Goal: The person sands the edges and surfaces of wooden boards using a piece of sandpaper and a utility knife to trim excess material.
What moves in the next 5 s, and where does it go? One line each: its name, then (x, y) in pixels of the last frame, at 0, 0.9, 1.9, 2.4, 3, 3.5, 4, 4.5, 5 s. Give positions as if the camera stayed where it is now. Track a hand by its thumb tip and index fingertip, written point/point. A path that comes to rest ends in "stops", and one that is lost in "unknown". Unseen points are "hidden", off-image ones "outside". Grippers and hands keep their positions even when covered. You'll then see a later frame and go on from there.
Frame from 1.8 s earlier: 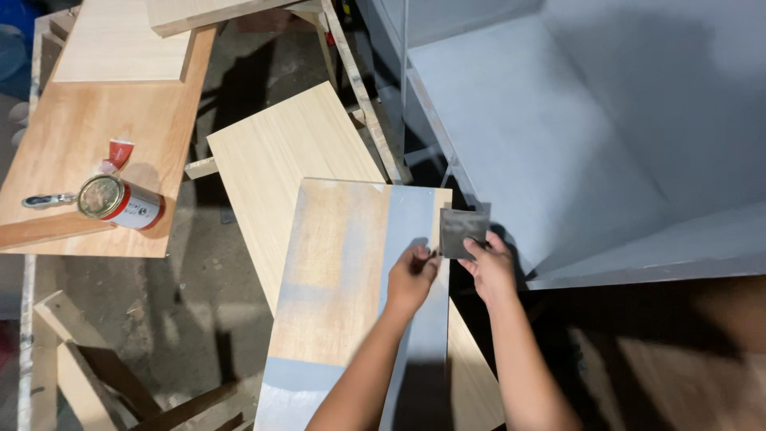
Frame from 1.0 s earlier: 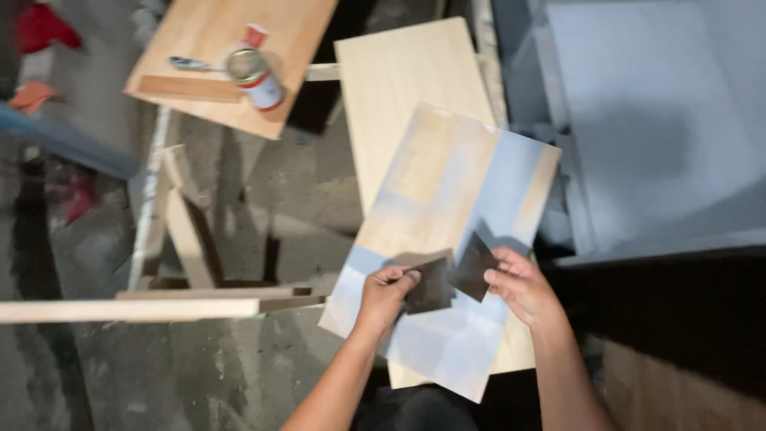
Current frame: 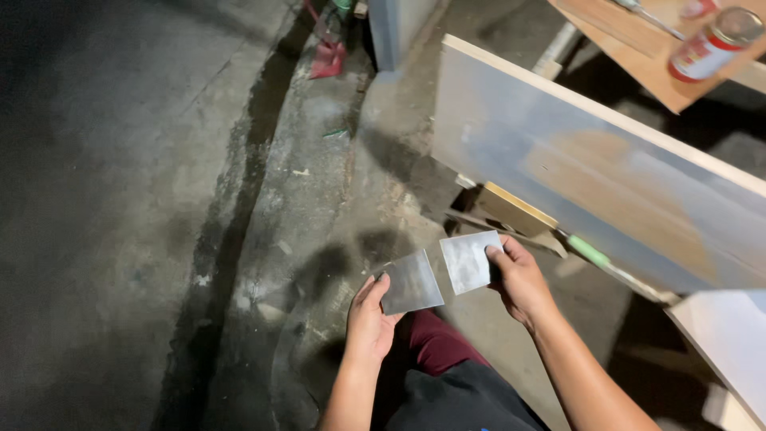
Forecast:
metal scraper blade: (410, 283) (371, 80) outside outside outside outside outside outside outside
metal scraper blade: (472, 261) (372, 66) outside outside hidden hidden hidden hidden hidden
red and white can with gold lid: (715, 46) (715, 46) (715, 46) (715, 46) (715, 46) (740, 43) outside outside outside
thin brown wood strip: (610, 24) (610, 24) (610, 24) (610, 24) (610, 24) (610, 24) (610, 24) (610, 24) (630, 21)
left hand: (385, 276)/(378, 271) (368, 71)/(375, 72) outside outside outside/(586, 0) outside outside outside outside
right hand: (490, 248)/(485, 248) (367, 75)/(375, 59) outside (605, 40)/(606, 49) (656, 33)/(668, 64) outside outside outside (636, 10)/(643, 40)

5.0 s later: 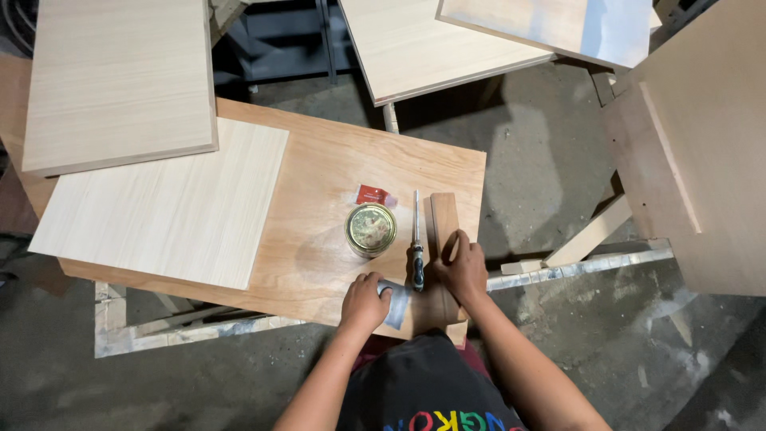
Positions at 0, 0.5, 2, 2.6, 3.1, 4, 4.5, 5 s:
thin brown wood strip: (446, 257) (373, 162) (365, 170) stops
red tube with clear cap: (375, 196) (375, 196) (370, 196) (353, 240) (328, 306) (478, 248) (436, 263) (425, 256)
left hand: (389, 291)/(380, 281) (362, 292)/(354, 283) (372, 271)/(333, 220) (356, 296)/(349, 267) (333, 317)/(322, 309) (483, 258)/(484, 266) (450, 280)/(442, 269) (454, 285)/(441, 244)
right hand: (437, 261)/(460, 232) (381, 174)/(366, 150) (382, 207)/(384, 192) (360, 270)/(370, 287) (331, 318)/(325, 298) (492, 219)/(482, 217) (431, 245)/(424, 236) (444, 242)/(426, 216)

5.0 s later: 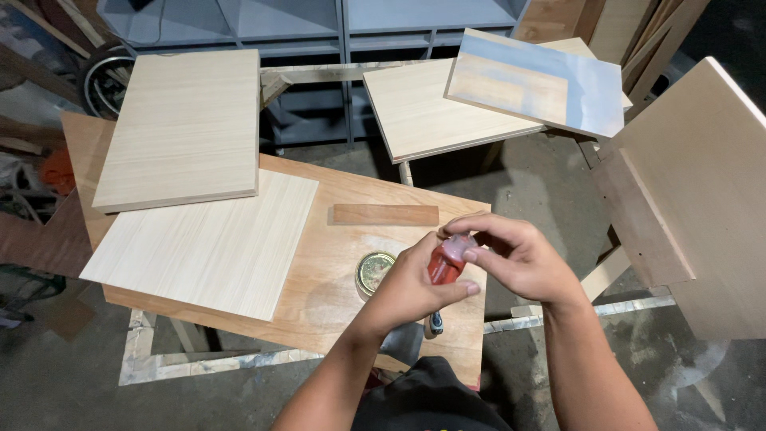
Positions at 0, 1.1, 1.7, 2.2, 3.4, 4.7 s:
red tube with clear cap: (449, 260) (436, 241) (437, 245) (443, 241) (433, 242) (403, 237)
left hand: (472, 288)/(460, 256) (446, 257)/(433, 253) (451, 254)/(442, 231) (436, 241)/(446, 234) (445, 264)/(440, 247) (407, 226)/(408, 241)
right hand: (463, 252)/(448, 230) (448, 238)/(453, 207) (440, 244)/(436, 224) (449, 250)/(450, 232) (447, 229)/(435, 228) (411, 262)/(412, 259)

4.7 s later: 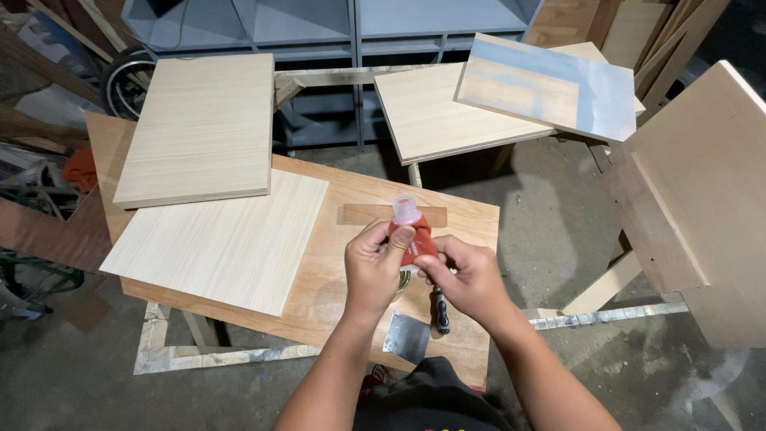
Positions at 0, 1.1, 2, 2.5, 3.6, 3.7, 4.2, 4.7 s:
red tube with clear cap: (410, 235) (419, 243) (415, 242) (417, 245) (405, 234) (406, 235) (426, 237) (446, 250)
left hand: (414, 223)/(415, 239) (430, 247)/(424, 227) (431, 248)/(428, 232) (436, 251)/(424, 239) (422, 241)/(411, 236) (422, 244)/(409, 238) (430, 248)/(427, 221) (458, 270)/(448, 243)
right hand: (418, 260)/(419, 257) (432, 252)/(426, 258) (425, 249)/(413, 263) (431, 242)/(427, 233) (415, 257)/(419, 257) (415, 259)/(420, 257) (419, 264)/(428, 224) (442, 264)/(443, 252)

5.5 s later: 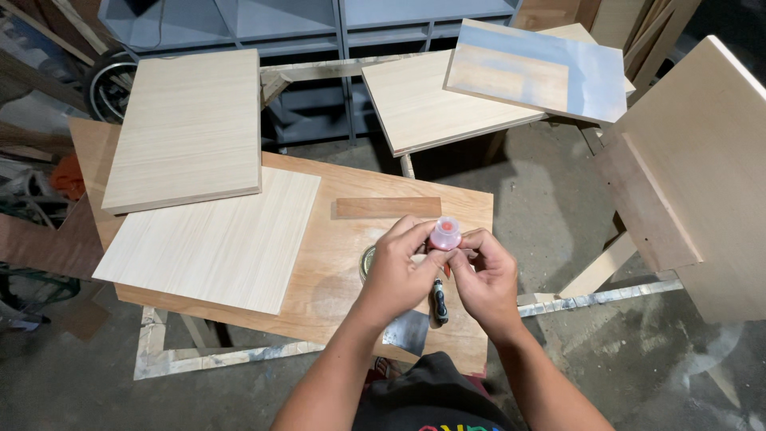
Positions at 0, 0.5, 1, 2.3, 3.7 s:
left hand: (451, 253)/(449, 228) (465, 251)/(439, 238) (468, 256)/(460, 219) (437, 252)/(444, 235) (434, 253)/(432, 264)
right hand: (449, 247)/(448, 249) (449, 255)/(452, 223) (458, 245)/(454, 223) (454, 241)/(451, 232) (448, 239)/(450, 246)

